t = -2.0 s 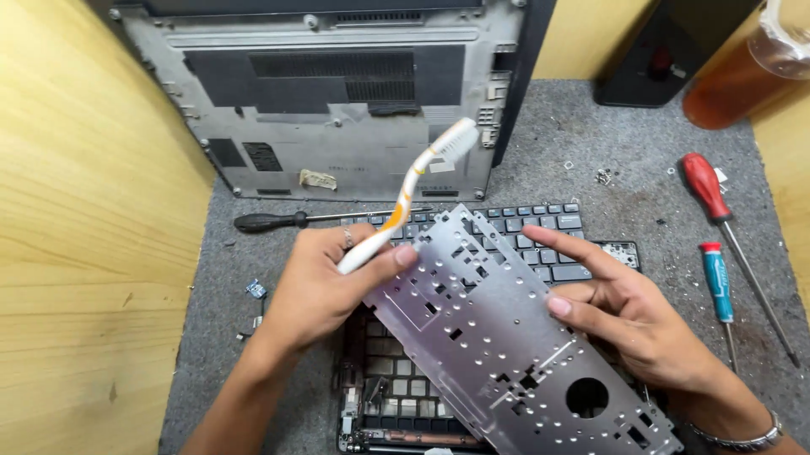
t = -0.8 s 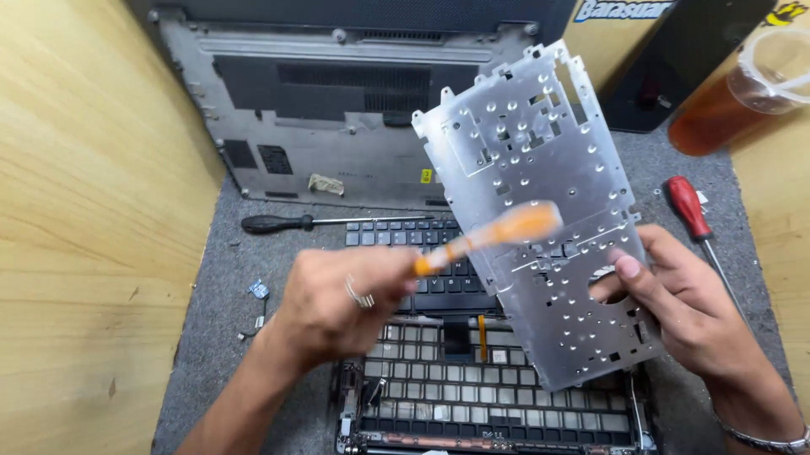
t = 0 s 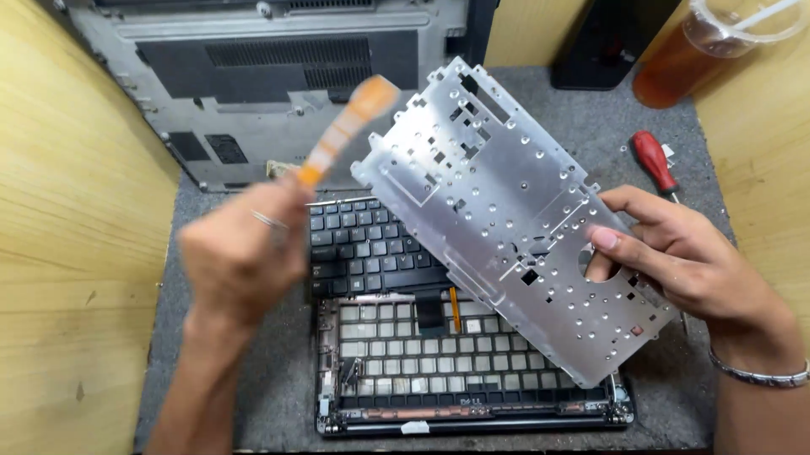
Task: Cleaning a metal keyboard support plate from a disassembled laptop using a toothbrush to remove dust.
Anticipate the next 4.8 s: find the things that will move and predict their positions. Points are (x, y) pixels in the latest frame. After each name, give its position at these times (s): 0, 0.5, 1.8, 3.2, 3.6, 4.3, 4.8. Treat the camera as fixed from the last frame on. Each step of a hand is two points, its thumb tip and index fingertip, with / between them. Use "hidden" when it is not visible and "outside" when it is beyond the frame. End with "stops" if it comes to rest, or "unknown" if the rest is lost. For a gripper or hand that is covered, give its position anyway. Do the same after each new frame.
orange and white toothbrush: (316, 164) (401, 445) (435, 427) (535, 406) (491, 350) (521, 413) (545, 401)
perforated metal keyboard support plate: (516, 225) (462, 350) (457, 350) (462, 360) stops
left hand: (299, 199)/(310, 191) outside (395, 422)/(401, 431) (494, 394)/(504, 398) (470, 363)/(477, 372) (480, 399)/(488, 409) (511, 399)/(512, 399)
right hand: (599, 238)/(580, 230) (508, 326)/(474, 292) (501, 332)/(489, 310) (494, 338)/(484, 325) (496, 338)/(484, 327) (495, 329)/(497, 329) (494, 326)/(493, 323)

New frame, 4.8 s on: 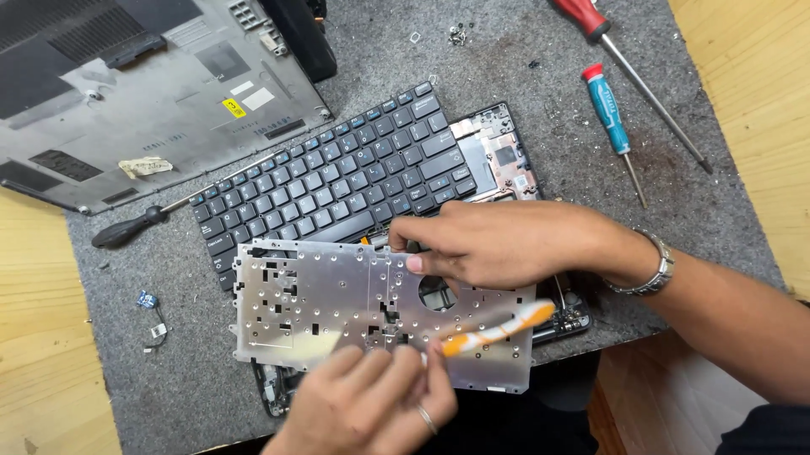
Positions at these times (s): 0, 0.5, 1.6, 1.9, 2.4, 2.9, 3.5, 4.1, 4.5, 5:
orange and white toothbrush: (463, 343) (464, 336) (446, 311) (412, 344) (340, 370) (375, 429) (417, 440) (382, 444) (223, 408) (170, 378)
perforated metal keyboard support plate: (382, 316) (383, 317) (381, 311) (380, 312) (377, 296) (392, 290) (397, 297) (408, 291) (413, 286) (431, 287)
left hand: (421, 352)/(429, 349) (425, 346)/(433, 342) (427, 343)/(444, 334) (394, 377)/(395, 379) (344, 401)/(350, 402) (344, 434)/outside (371, 434)/outside (339, 449)/outside (225, 447)/(224, 433) (182, 425)/(170, 388)
right hand: (404, 272)/(412, 265) (409, 271)/(414, 267) (405, 268)/(416, 262) (404, 268)/(426, 263) (414, 265)/(423, 259) (428, 281)/(432, 254) (429, 285)/(432, 260) (439, 279)/(441, 251) (446, 274)/(450, 248) (463, 272)/(467, 252)

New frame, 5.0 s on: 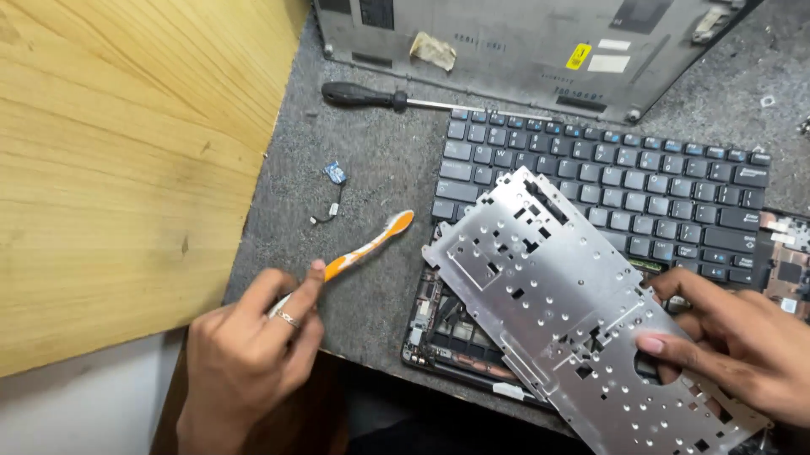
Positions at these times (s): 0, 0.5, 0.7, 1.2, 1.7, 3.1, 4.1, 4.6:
orange and white toothbrush: (339, 265) (452, 321) (419, 267) (418, 250) (445, 280) (578, 345) (480, 222) (489, 277)
left hand: (324, 316)/(339, 276) (393, 348)/(425, 306) (401, 310)/(413, 283) (412, 305)/(420, 276) (432, 330)/(443, 306) (531, 344)/(533, 327) (474, 282)/(481, 253) (467, 309)/(479, 294)
right hand: (642, 338)/(650, 322) (635, 334)/(643, 321) (633, 332)/(632, 308) (631, 334)/(628, 308) (623, 334)/(623, 308) (623, 339)/(638, 319) stops

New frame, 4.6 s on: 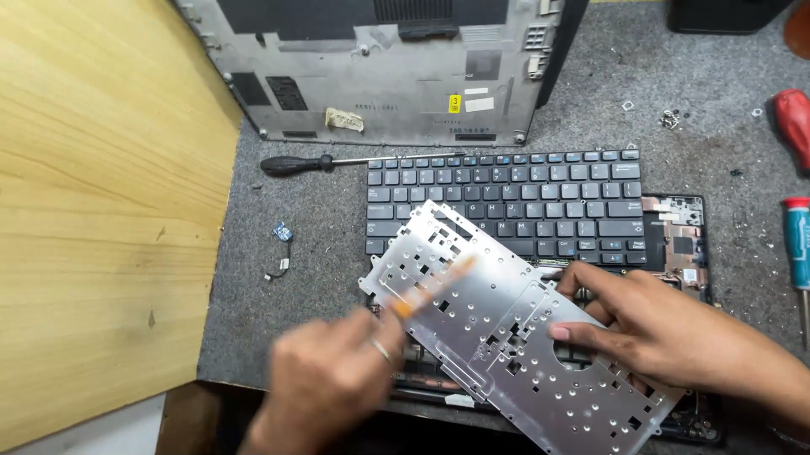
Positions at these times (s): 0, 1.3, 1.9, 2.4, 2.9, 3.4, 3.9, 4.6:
orange and white toothbrush: (408, 303) (363, 283) (412, 321) (443, 364) (491, 423) (405, 346) outside (493, 385)
left hand: (391, 335)/(402, 320) (352, 303)/(354, 284) (405, 359)/(414, 357) (409, 390)/(433, 383) (449, 417)/outside (414, 402)/(421, 387) outside (484, 413)/(474, 444)

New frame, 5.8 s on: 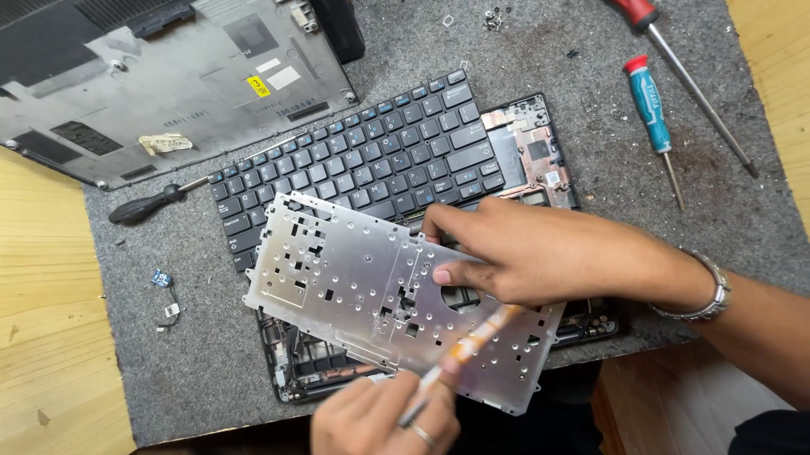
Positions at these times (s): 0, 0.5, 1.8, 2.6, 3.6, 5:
orange and white toothbrush: (464, 349) (488, 354) (462, 334) (414, 344) hidden (186, 359)
perforated metal keyboard support plate: (402, 301) (403, 300) (405, 292) (404, 296) (413, 302) (420, 297)
left hand: (448, 372)/(453, 374) (465, 362)/(453, 397) (432, 369)/(450, 340) (383, 385)/(402, 355) unknown
right hand: (437, 282)/(447, 255) (436, 281)/(450, 254) (437, 275)/(456, 249) (439, 279)/(457, 255) (446, 288)/(454, 266) (454, 294)/(454, 259)

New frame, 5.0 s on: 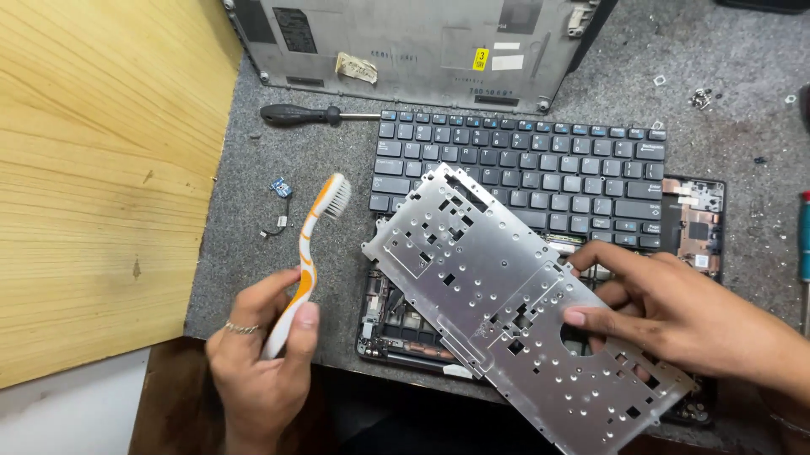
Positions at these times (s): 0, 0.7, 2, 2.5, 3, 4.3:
orange and white toothbrush: (306, 272) (301, 160) (352, 218) (413, 260) (415, 278) (288, 158)
perforated metal keyboard support plate: (521, 310) (558, 273) (516, 257) (584, 267) (527, 293) (531, 218)
left hand: (306, 305)/(296, 275) (358, 223)/(334, 214) (344, 253)/(356, 253) (409, 305)/(401, 291) (407, 314)/(397, 336) (367, 228)/(355, 227)
right hand: (567, 321)/(568, 290) (603, 412)/(560, 319) (563, 227)/(570, 203) (646, 240)/(662, 207) (576, 265)/(581, 240) (542, 295)/(513, 289)

